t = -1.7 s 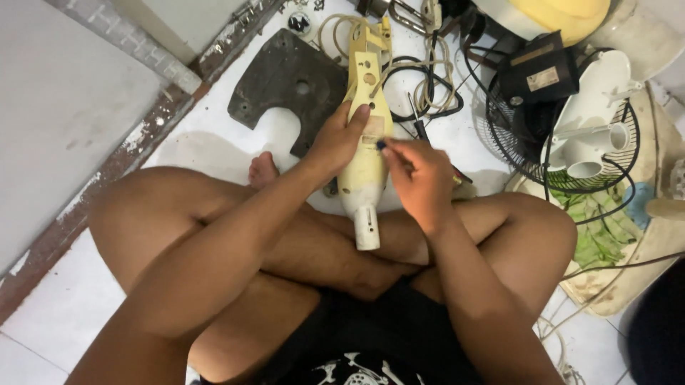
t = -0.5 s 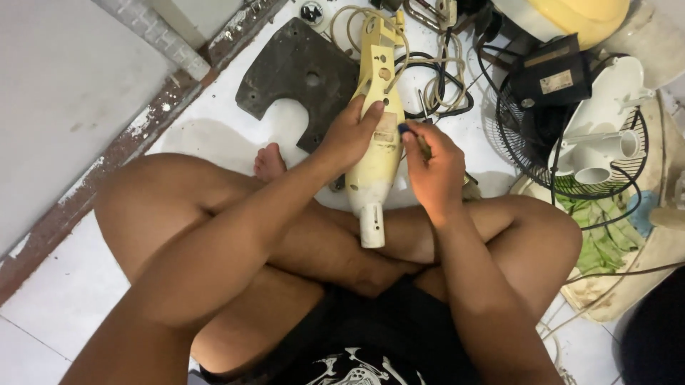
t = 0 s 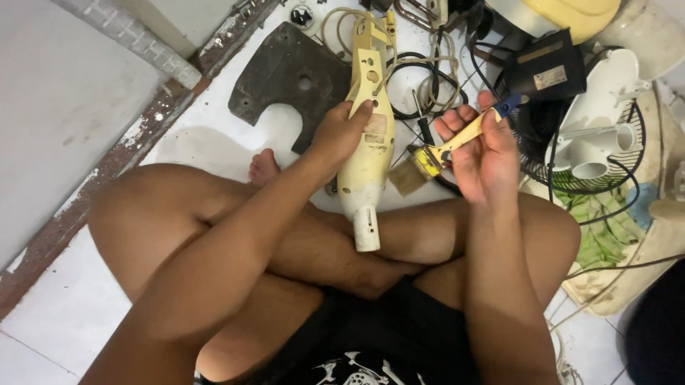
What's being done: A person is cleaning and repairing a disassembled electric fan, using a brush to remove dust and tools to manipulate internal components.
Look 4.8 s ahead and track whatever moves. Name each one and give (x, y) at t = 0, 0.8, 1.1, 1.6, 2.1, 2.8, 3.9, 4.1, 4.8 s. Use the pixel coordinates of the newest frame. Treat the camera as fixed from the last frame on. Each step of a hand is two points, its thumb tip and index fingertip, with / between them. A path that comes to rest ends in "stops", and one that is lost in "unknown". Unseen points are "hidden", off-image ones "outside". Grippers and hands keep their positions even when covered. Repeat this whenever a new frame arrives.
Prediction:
cream plastic fan housing cover: (367, 148) (371, 150) (369, 147) (369, 147) (370, 147) (362, 117) (375, 71) (362, 72) (365, 87)
yellow paintbrush with blue tip: (449, 148) (441, 133) (438, 139) (469, 127) (465, 127) (421, 150) (434, 167) (428, 164) (472, 143)
left hand: (373, 104)/(374, 122) (399, 147)/(379, 118) (376, 112)/(374, 116) (374, 109)/(376, 110) (374, 105)/(378, 108) (341, 73)/(339, 74) (361, 78)/(361, 77) (350, 82)/(350, 75) (343, 89)/(338, 74)
right hand: (492, 111)/(482, 95) (430, 126)/(430, 122) (412, 145)/(418, 132) (443, 123)/(448, 118) (443, 123)/(447, 118) (397, 160)/(403, 131) (432, 135)/(406, 131) (419, 136)/(400, 147) (465, 125)/(455, 122)

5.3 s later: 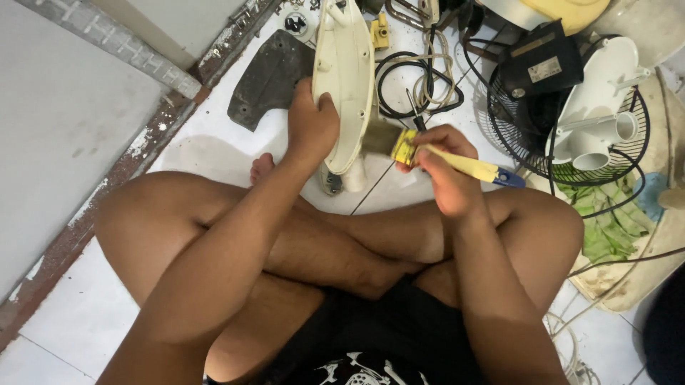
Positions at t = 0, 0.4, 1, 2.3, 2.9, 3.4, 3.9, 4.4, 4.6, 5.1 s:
cream plastic fan housing cover: (345, 91) (337, 87) (365, 91) (359, 91) (358, 95) (352, 93) (343, 91) stops
yellow paintbrush with blue tip: (441, 158) (409, 162) (379, 148) stops
metal screwdriver shaft: (412, 107) (412, 107) (412, 119) (460, 119) (442, 131) (408, 164) (385, 181) (380, 173) (383, 168) (385, 167)
black screwdriver handle: (420, 125) (420, 125) (418, 131) (406, 131) stops
left hand: (325, 94)/(321, 81) (328, 93)/(319, 80) (348, 104)/(335, 82) (337, 95)/(337, 87) (354, 104)/(334, 91) (335, 106)/(325, 88) (326, 101)/(316, 84) (323, 104)/(313, 86) stops
right hand: (417, 149)/(415, 140) (392, 165)/(407, 180) (413, 140)/(423, 132) (473, 106)/(459, 112) (440, 130)/(452, 126) (397, 159)/(411, 167) (373, 170)/(384, 186) (372, 158)/(379, 171) (377, 154)/(382, 171) (377, 152)/(382, 169)

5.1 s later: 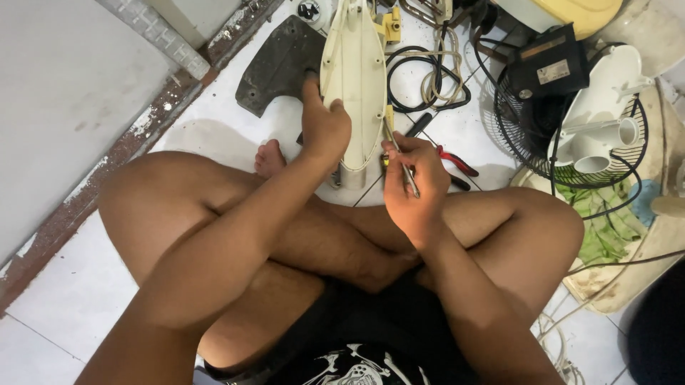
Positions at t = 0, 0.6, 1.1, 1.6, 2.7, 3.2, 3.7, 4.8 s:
cream plastic fan housing cover: (353, 86) (353, 85) (361, 92) (358, 90) (347, 81) (342, 79) (337, 78) (326, 69)
metal screwdriver shaft: (401, 159) (403, 167) (410, 162) (451, 130) (396, 169) (389, 173) (384, 181) (381, 189)
left hand: (335, 99)/(319, 77) (335, 101)/(323, 79) (342, 106)/(334, 84) (341, 101)/(332, 82) (329, 98)/(320, 75) (324, 100)/(316, 76) (320, 99)/(312, 76) (313, 86)/(298, 72)
right hand: (391, 146)/(394, 163) (391, 154)/(394, 167) (402, 147)/(405, 159) (449, 121)/(458, 127) (383, 161)/(397, 170) (383, 169)/(389, 174) (376, 174)/(378, 175) (369, 175)/(372, 188)

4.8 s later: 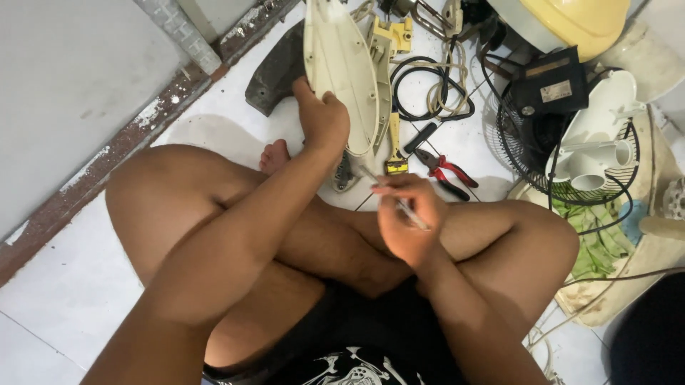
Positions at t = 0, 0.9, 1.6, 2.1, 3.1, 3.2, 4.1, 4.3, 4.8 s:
cream plastic fan housing cover: (340, 77) (344, 129) (380, 148) (370, 159) (360, 112) (361, 114) (416, 54) (422, 61) (433, 49)
metal screwdriver shaft: (394, 198) (468, 289) (542, 330) (617, 373) (444, 194) (441, 194) (483, 57) (474, 56) (490, 62)
left hand: (326, 93)/(312, 78) (317, 138)/(326, 149) (366, 168)/(363, 154) (383, 186)/(363, 152) (354, 153)/(356, 127) (351, 153)/(352, 127) (419, 76)/(390, 59) (430, 91)/(400, 60) (434, 143)/(425, 95)
right hand: (383, 183)/(386, 196) (525, 308)/(464, 261) outside (592, 384)/(602, 333) (433, 211)/(420, 200) (432, 208)/(422, 199) (481, 70)/(466, 53) (469, 69)/(455, 52) (470, 82)/(478, 56)

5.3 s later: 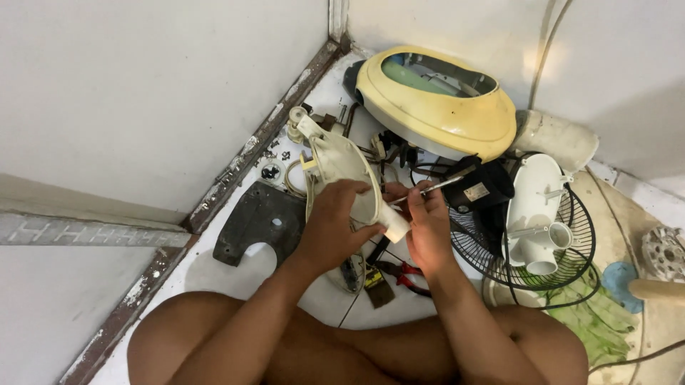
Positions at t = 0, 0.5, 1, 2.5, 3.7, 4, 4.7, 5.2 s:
cream plastic fan housing cover: (345, 173) (348, 179) (347, 182) (347, 188) (353, 197) (354, 199) (355, 207) (357, 208)
metal screwdriver shaft: (428, 189) (438, 210) (434, 217) (434, 214) (428, 211) (430, 213) (430, 212) (429, 221)
left hand: (384, 227)/(369, 184) (382, 223)/(382, 211) (382, 224)/(381, 215) (382, 238)/(379, 231) (377, 248)/(371, 244) (376, 249)/(369, 246) (372, 252)/(367, 247) (371, 253)/(368, 247)
right hand: (418, 189)/(416, 191) (412, 204)/(417, 210) (404, 214)/(407, 214) (410, 215)/(412, 213) (411, 208)/(412, 208) (412, 210)/(412, 211) (411, 209)/(411, 210) (408, 221)/(408, 218)

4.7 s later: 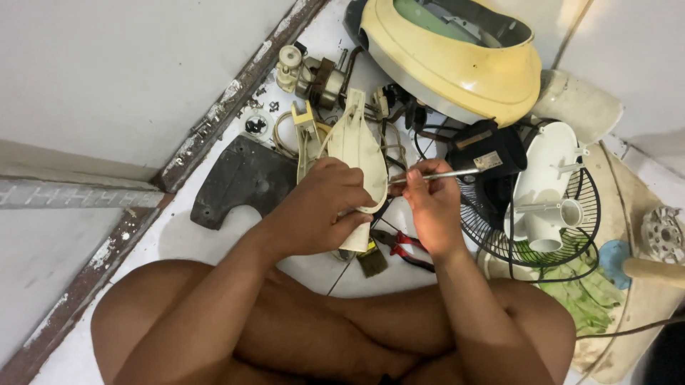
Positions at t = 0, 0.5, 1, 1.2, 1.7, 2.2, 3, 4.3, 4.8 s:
metal screwdriver shaft: (433, 176) (432, 187) (444, 175) (447, 191) (423, 194) (431, 187) (434, 196) (412, 222) (405, 230)
left hand: (370, 220)/(366, 214) (370, 220)/(366, 214) (374, 217)/(370, 208) (375, 216)/(370, 207) (373, 211)/(367, 204) (374, 218)/(369, 210) (373, 219)/(369, 210) (380, 224)/(388, 184) (378, 219)/(390, 179)
right hand: (413, 172)/(412, 173) (410, 186)/(409, 182) (444, 163)/(431, 170) (426, 185)/(417, 193) (409, 194)/(404, 187) (419, 185)/(420, 175) (412, 195)/(418, 192) (381, 214)/(395, 218) (372, 209)/(383, 214)

